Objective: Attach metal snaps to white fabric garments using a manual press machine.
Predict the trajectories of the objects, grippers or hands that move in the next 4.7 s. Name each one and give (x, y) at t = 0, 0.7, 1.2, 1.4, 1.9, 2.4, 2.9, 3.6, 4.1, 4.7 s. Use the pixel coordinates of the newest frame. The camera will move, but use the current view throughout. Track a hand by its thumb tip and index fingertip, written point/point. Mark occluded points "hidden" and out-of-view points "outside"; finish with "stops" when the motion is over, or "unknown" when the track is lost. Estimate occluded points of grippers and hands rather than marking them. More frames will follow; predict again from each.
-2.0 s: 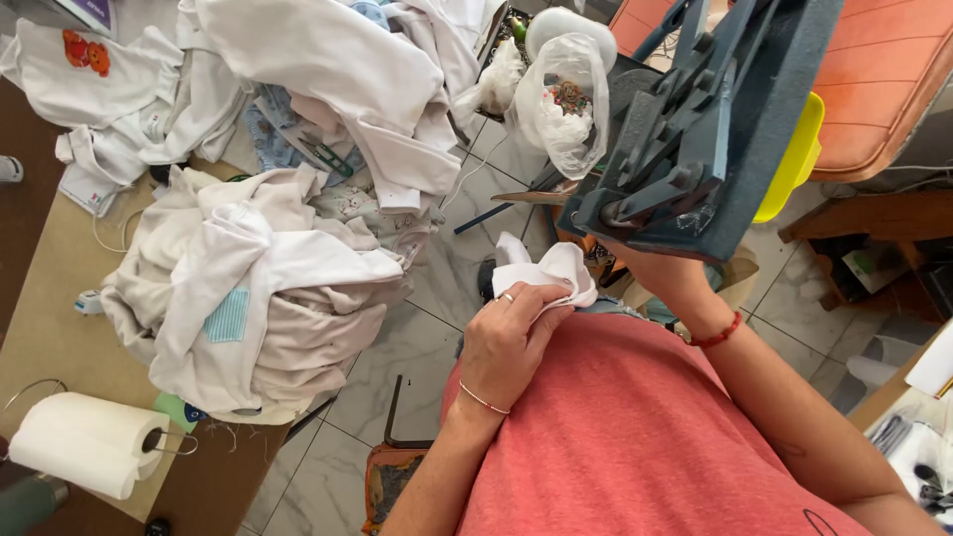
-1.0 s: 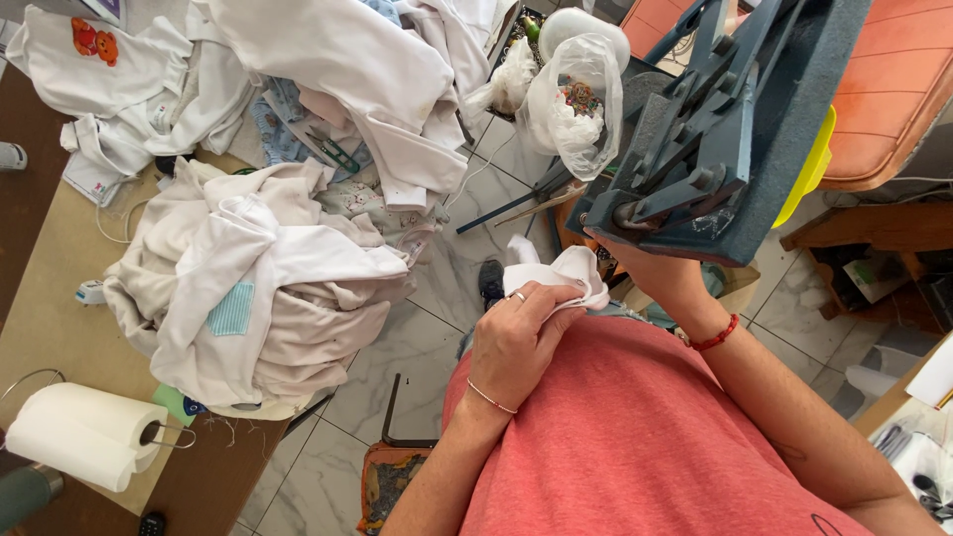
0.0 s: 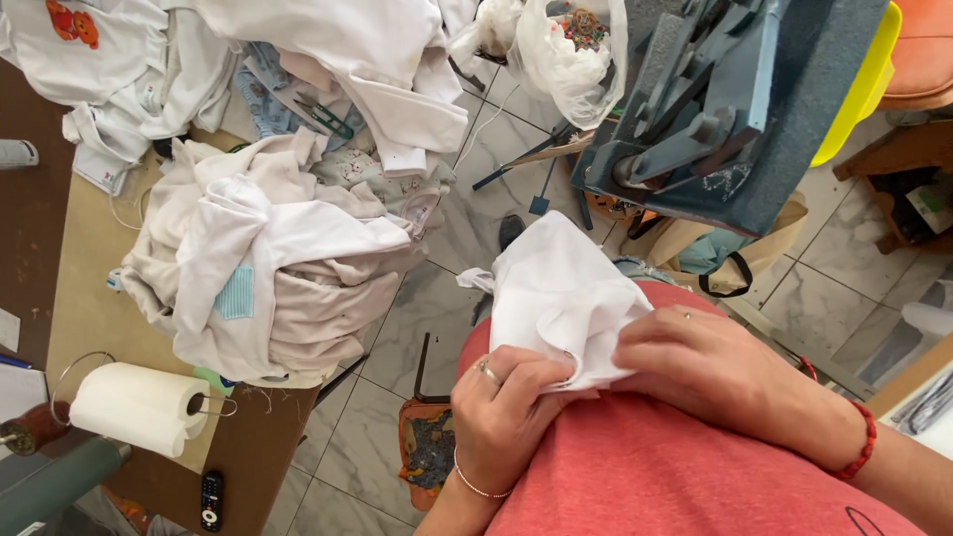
white baby shirt with blue pocket: (563, 302) (571, 301) (566, 298) (564, 296) (569, 285) (566, 279) (571, 265) (601, 223) (554, 162) (520, 153)
small metal snap: hidden hidden (608, 368) (614, 363) (624, 354) (620, 350) hidden hidden hidden hidden
left hand: (578, 372)/(567, 373) (596, 385)/(569, 372) (575, 375)/(593, 369) (564, 377)/(578, 363) (576, 350)/(605, 353) (575, 338)/(612, 349) (631, 399)/(604, 324) (597, 211)/(593, 213) (574, 169)/(574, 177) (570, 165)/(565, 165)
right hand: (633, 386)/(618, 357) (637, 390)/(625, 370) (627, 359)/(602, 360) (628, 366)/(618, 345) (635, 357)/(624, 336) (639, 345)/(639, 358) (640, 341)/(627, 345) (616, 194)/(623, 192) (620, 183)/(628, 179) (651, 154)/(656, 150)

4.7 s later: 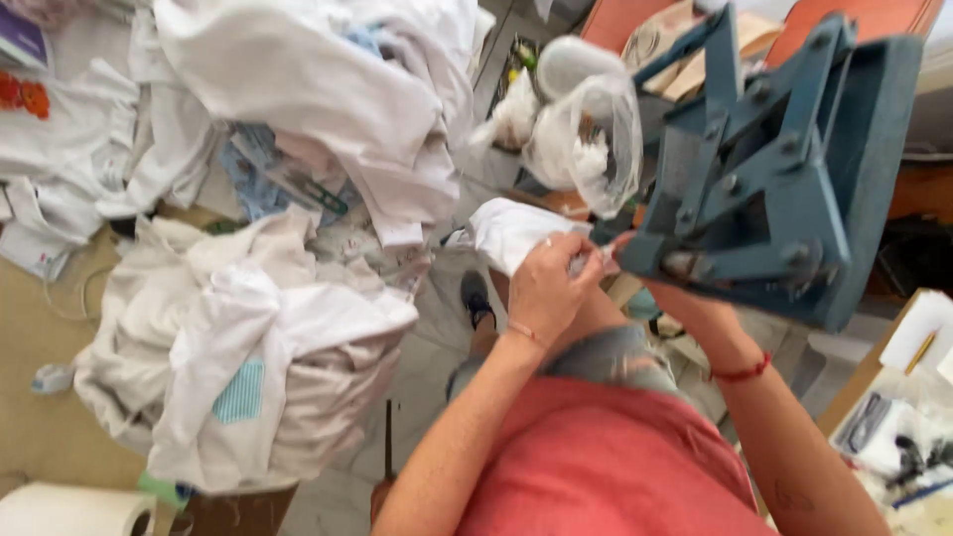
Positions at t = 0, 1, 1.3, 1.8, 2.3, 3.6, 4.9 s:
white baby shirt with blue pocket: (521, 235) (542, 283) (564, 381) (530, 471) (401, 420) (350, 345) (279, 101)
left hand: (597, 257)/(589, 255) (613, 319)/(579, 271) (558, 349)/(528, 342) (559, 443)/(552, 432) (442, 418)/(433, 412) (398, 372)/(388, 367) (400, 128)/(402, 94)
right hand: (626, 232)/(629, 228) (625, 308)/(629, 295) (593, 365)/(590, 344) (590, 442)/(583, 429) (471, 417)/(461, 408) (438, 338)/(428, 343) (415, 149)/(417, 148)

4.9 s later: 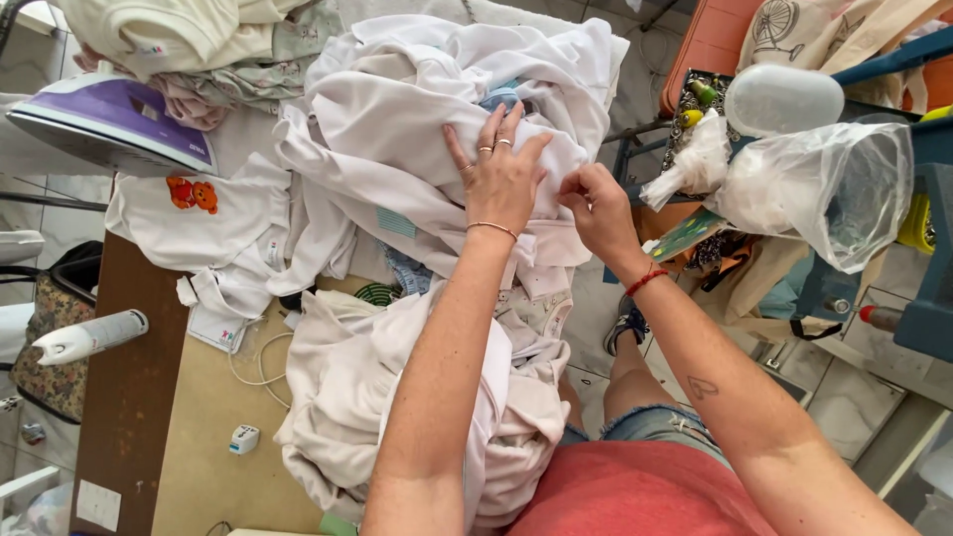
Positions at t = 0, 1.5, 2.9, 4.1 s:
white baby shirt with blue pocket: (432, 171) (426, 198) stops
white baby shirt with blue pocket: (469, 380) (469, 380) (429, 434) (459, 444)
left hand: (543, 171)/(546, 138) (388, 496)/(362, 491) (294, 510)/(259, 502) (377, 515)/outside
right hand: (560, 191)/(564, 190) (339, 315)/(340, 312) (464, 464)/(457, 436) (413, 486)/(419, 484)

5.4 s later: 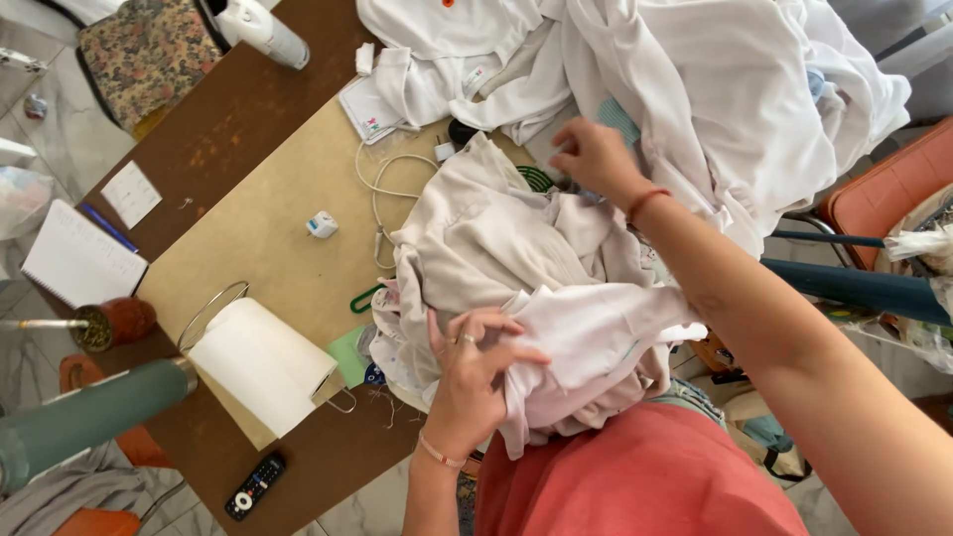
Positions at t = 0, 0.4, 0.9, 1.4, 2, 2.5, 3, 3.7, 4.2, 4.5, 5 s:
white baby shirt with blue pocket: (581, 339) (573, 326) (585, 289) (601, 296) (589, 317) (588, 302) (592, 302) (586, 323) (594, 337) (595, 330) (607, 331)
green thread snips: hidden hidden hidden hidden hidden hidden hidden (720, 275) (706, 393) (669, 442) (680, 420)
left hand: (542, 374)/(543, 365) (497, 277)/(499, 269) (671, 288)/(646, 329) (647, 353)/(646, 361) (528, 371)/(513, 372) (531, 369)/(521, 362) (537, 367)/(528, 362) (610, 423)/(582, 342) (618, 415)/(610, 366) (616, 407)/(611, 362) (640, 409)/(627, 364)
right hand: (555, 162)/(557, 148) (572, 157)/(585, 151) (670, 314)/(662, 285) (733, 306)/(712, 311) (611, 410)/(603, 416) (662, 275)/(648, 235) (681, 225)/(686, 211) (762, 286)/(754, 279) (722, 418)/(691, 371) (652, 455)/(658, 437) (672, 424)/(672, 425)

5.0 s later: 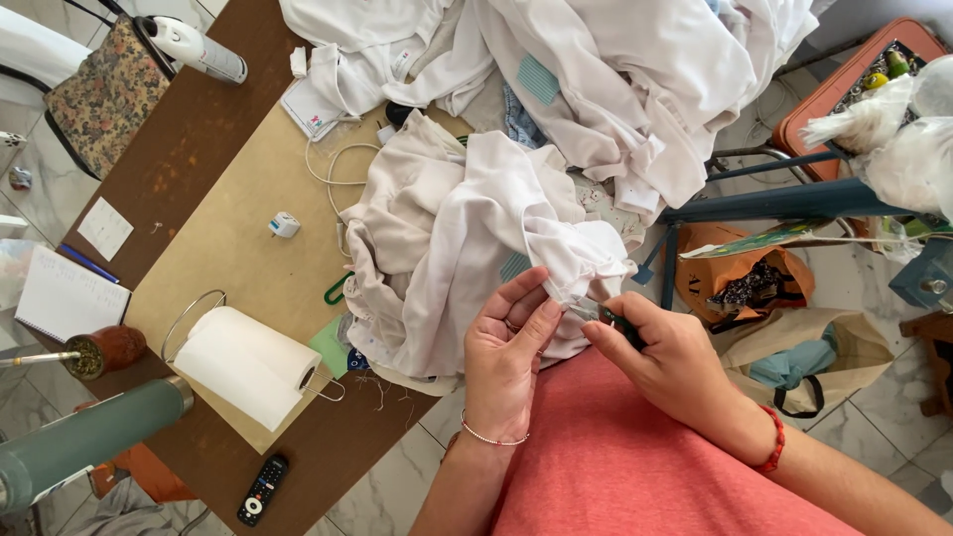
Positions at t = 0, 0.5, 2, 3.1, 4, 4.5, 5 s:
white baby shirt with blue pocket: (514, 238) (516, 238) (513, 240) (533, 239) (551, 260) (576, 271) (574, 249)
green thread snips: (608, 319) (634, 317) (637, 262) (626, 239) (656, 140) (676, 151) (711, 281)
left hand: (555, 304)/(543, 270) (556, 308)/(545, 277) (530, 298)/(519, 295) (526, 208)/(517, 205) (495, 225)/(509, 232) (525, 249)/(547, 238) (498, 265)/(518, 288)
right hand: (599, 322)/(603, 326) (584, 325)/(597, 279) (594, 269)/(596, 249) (582, 235)/(583, 230) (599, 193)/(646, 184) (618, 203)/(661, 193) (655, 225)/(701, 289)

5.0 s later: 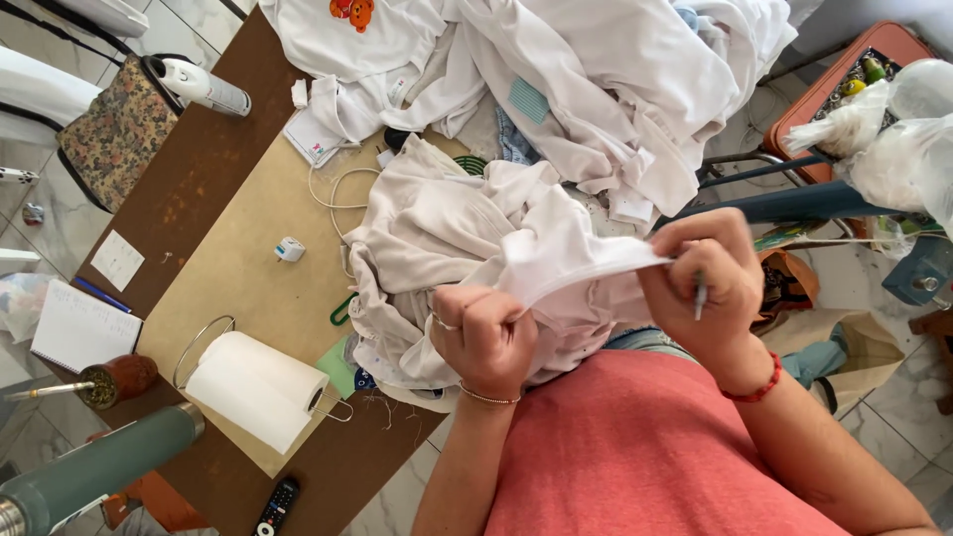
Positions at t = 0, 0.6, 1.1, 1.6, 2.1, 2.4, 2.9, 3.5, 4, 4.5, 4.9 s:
white baby shirt with blue pocket: (566, 268) (520, 264) (530, 261) (537, 262) (527, 274) (527, 274) (526, 272) (550, 264) (570, 241) (525, 226) (538, 239)
green thread snips: (698, 293) (657, 337) (673, 347) (753, 279) (667, 295) (659, 287) (656, 287) (784, 217) (755, 220) (678, 251) (752, 243)
left hand: (495, 286)/(514, 307) (595, 304)/(579, 288) (598, 276)/(605, 284) (633, 276)/(635, 283) (610, 266)/(623, 279) (618, 271)/(628, 281) (619, 266)/(628, 280) (597, 265)/(589, 250) (529, 193)/(519, 154) (579, 275)/(583, 269) (669, 303)/(641, 285)
right hand: (642, 242)/(689, 301) (595, 282)/(653, 335) (608, 268)/(667, 327) (642, 274)/(703, 306) (656, 303)/(662, 300) (650, 295)/(659, 302) (653, 287)/(660, 303) (771, 189)/(724, 166) (683, 238)/(738, 264) (628, 271)/(675, 275) (679, 273)/(735, 287)

